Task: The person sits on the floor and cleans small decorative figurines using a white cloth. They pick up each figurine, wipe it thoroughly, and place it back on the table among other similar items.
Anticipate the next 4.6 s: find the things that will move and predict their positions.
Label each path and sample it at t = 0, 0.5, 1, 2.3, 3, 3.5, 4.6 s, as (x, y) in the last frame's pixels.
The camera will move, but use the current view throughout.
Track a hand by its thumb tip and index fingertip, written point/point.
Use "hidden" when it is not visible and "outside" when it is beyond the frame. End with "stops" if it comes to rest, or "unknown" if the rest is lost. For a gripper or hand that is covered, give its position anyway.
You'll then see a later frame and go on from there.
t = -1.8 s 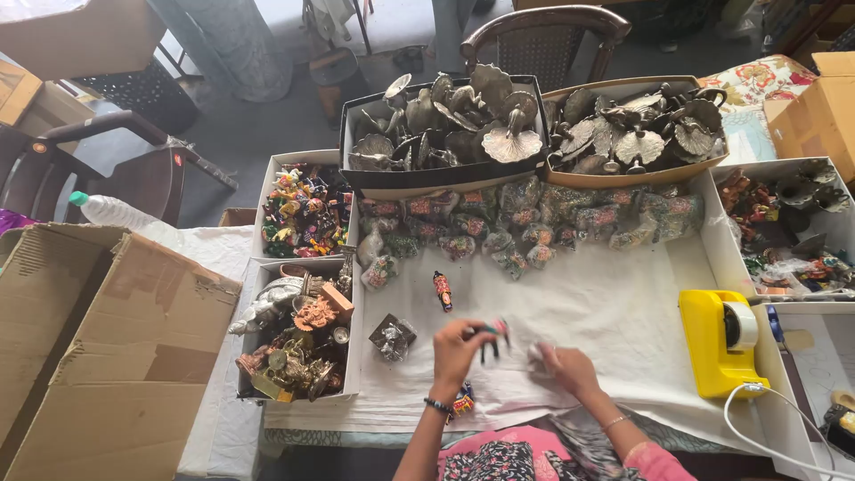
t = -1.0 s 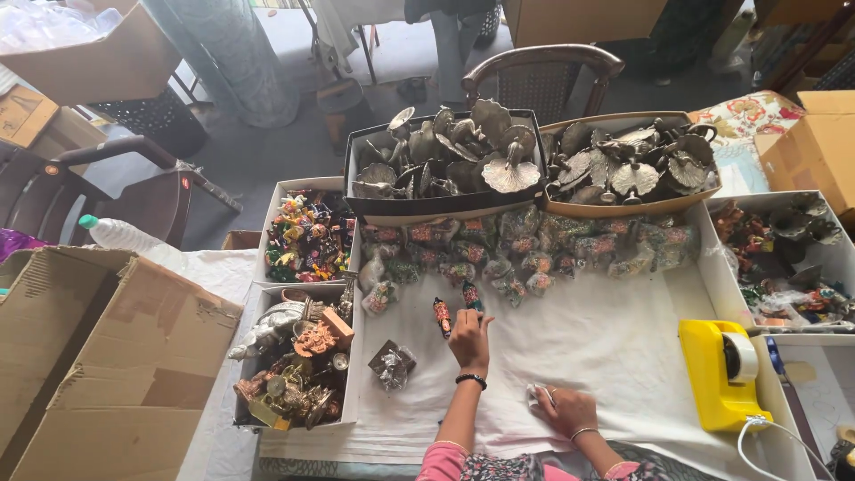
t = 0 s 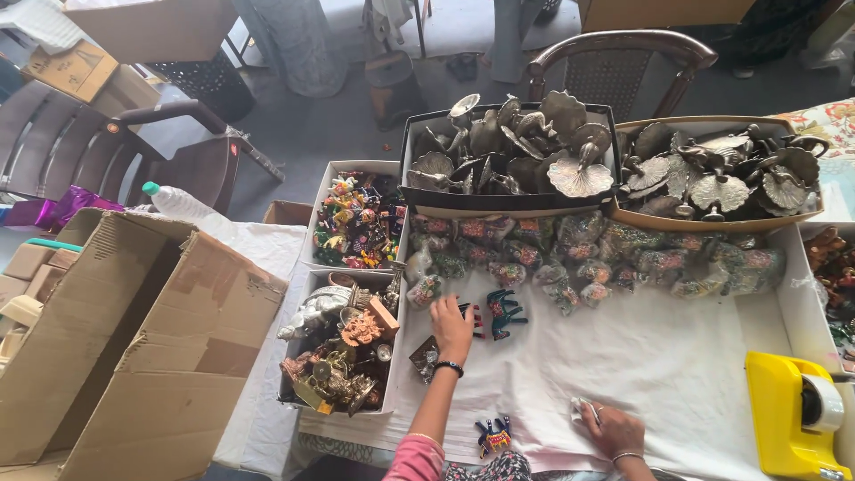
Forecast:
teal painted animal figurine: (504, 313) (504, 313) (504, 313) (494, 304) (469, 295) (472, 299) (456, 299)
black and orange painted animal figurine: (469, 318) (467, 296) (466, 290) (446, 295) stops
left hand: (470, 302)/(457, 294) (473, 304)/(462, 291) (474, 304)/(463, 283) (477, 315)/(481, 306) (482, 314)/(465, 296) (466, 325)/(455, 323) (458, 318)/(442, 310)

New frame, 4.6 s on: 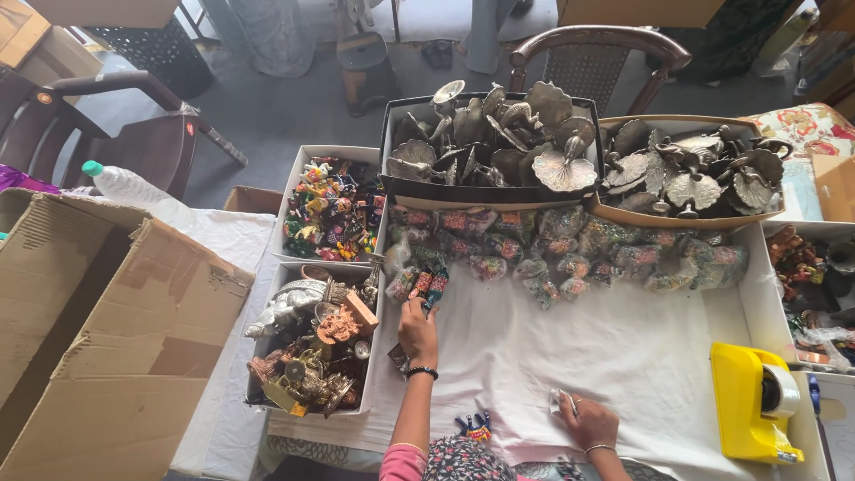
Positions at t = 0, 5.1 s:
left hand: (437, 309)/(421, 301) (366, 190)/(364, 183)

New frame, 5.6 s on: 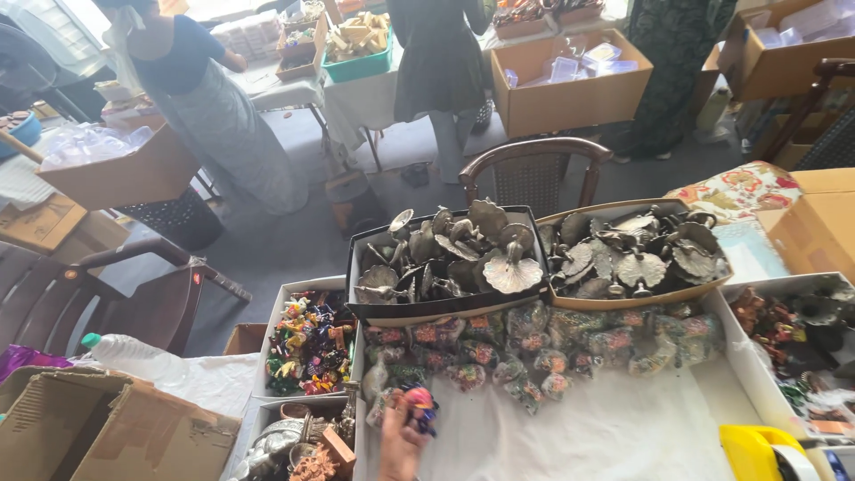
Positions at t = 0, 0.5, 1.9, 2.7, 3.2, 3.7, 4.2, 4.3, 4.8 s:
blue and pink painted elephant figurine: (418, 406) outside outside outside outside outside outside outside outside
left hand: (399, 401)/(400, 393) (491, 465)/(521, 468) outside outside outside outside outside outside outside

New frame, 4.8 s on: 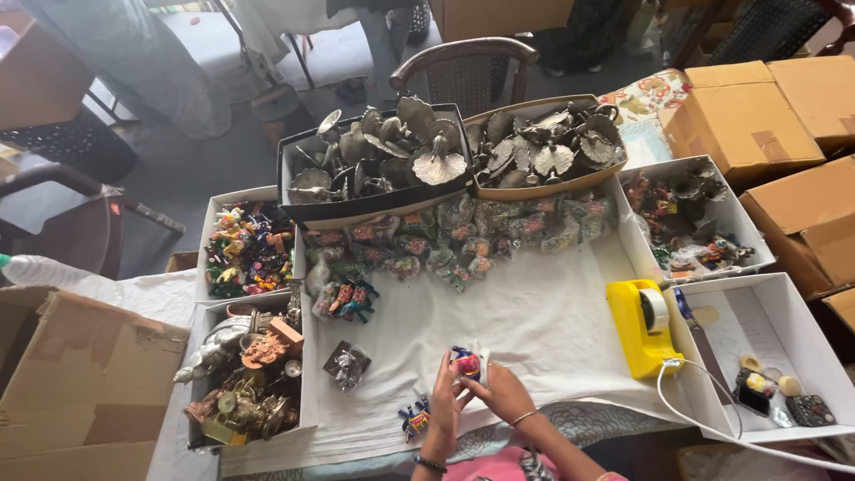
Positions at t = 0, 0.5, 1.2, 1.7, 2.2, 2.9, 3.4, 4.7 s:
blue and pink painted elephant figurine: (466, 363) (459, 384) (468, 345) (484, 352) (465, 353) (488, 346) (479, 351) (477, 345)
small white cloth: (484, 363) (477, 389) (493, 370) (505, 357) (477, 338) (480, 336) (482, 335) (475, 329)
left hand: (449, 369)/(448, 355) (438, 373)/(445, 357) (442, 344)/(461, 324) (474, 350)/(473, 337) (469, 354)/(469, 343) (491, 361)/(480, 345) (484, 362)/(476, 351) (476, 357)/(482, 344)
right hand: (465, 383)/(475, 375) (473, 377)/(488, 402) (472, 343)/(472, 320) (500, 332)/(500, 343) (475, 373)/(459, 339) (506, 321)/(515, 336) (484, 348)/(483, 332) (480, 332)/(474, 319)

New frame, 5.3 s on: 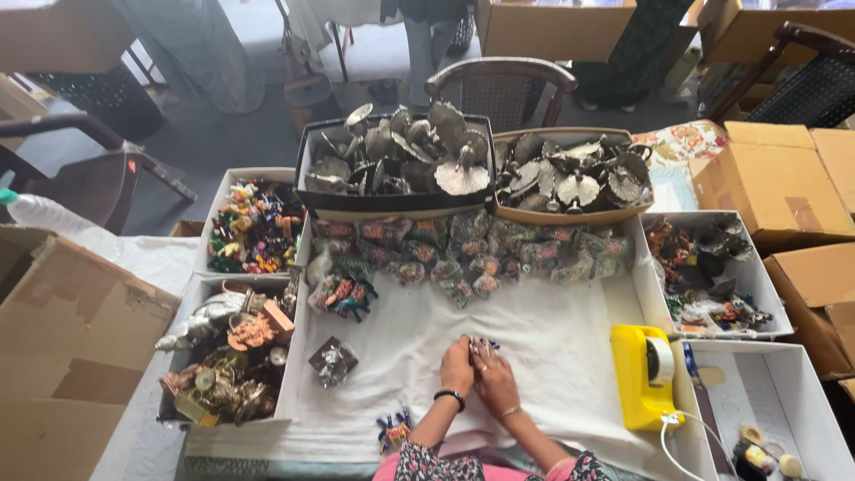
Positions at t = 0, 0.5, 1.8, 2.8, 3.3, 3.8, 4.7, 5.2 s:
blue and pink painted elephant figurine: (480, 347) (483, 359) (477, 354) (481, 349) (478, 355) (464, 362) (498, 386) (506, 354)
small white cloth: (480, 355) (488, 362) (473, 342) (484, 353) (507, 376) (474, 361) (507, 370) (504, 360)
left hand: (468, 349)/(468, 344) (470, 361)/(477, 339) (470, 353)/(470, 351) (471, 366)/(468, 354) (467, 370)/(468, 337) (465, 378)/(450, 350) (495, 406)/(498, 364) (495, 358)/(496, 338)
right hand: (479, 369)/(472, 344) (494, 361)/(480, 346) (482, 350)/(478, 341) (492, 367)/(482, 352) (517, 378)/(514, 371) (473, 373)/(479, 365) (524, 378)/(507, 364) (509, 375)/(503, 367)

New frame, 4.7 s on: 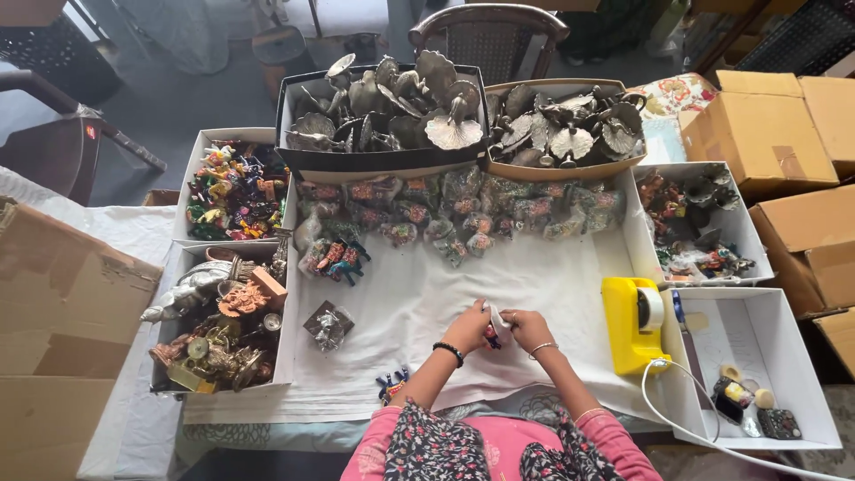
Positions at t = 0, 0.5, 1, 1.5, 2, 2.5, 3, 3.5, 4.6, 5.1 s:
blue and pink painted elephant figurine: (490, 333) (497, 303) (495, 299) (493, 294) (500, 298) (502, 315) (491, 306) (504, 325) (484, 303) (490, 301)
small white cloth: (498, 318) (496, 307) hidden hidden hidden (514, 331) (529, 309) (535, 299) (486, 307) (489, 282)
left hand: (488, 352)/(490, 313) (486, 307)/(486, 289) (492, 300)/(487, 296) (491, 310)/(491, 298) (492, 306)/(493, 299) (488, 321)/(494, 298) (478, 314)/(490, 295) (499, 347)/(514, 328) (485, 313)/(482, 286) (485, 317)/(486, 286)
right hand: (515, 325)/(498, 313) (501, 321)/(495, 314) (495, 306)/(489, 297) (497, 297)/(492, 291) (504, 294)/(502, 294) (523, 347)/(511, 338) (537, 311)/(541, 303) (542, 300)/(547, 289) (495, 320)/(486, 311) (497, 290)/(497, 283)

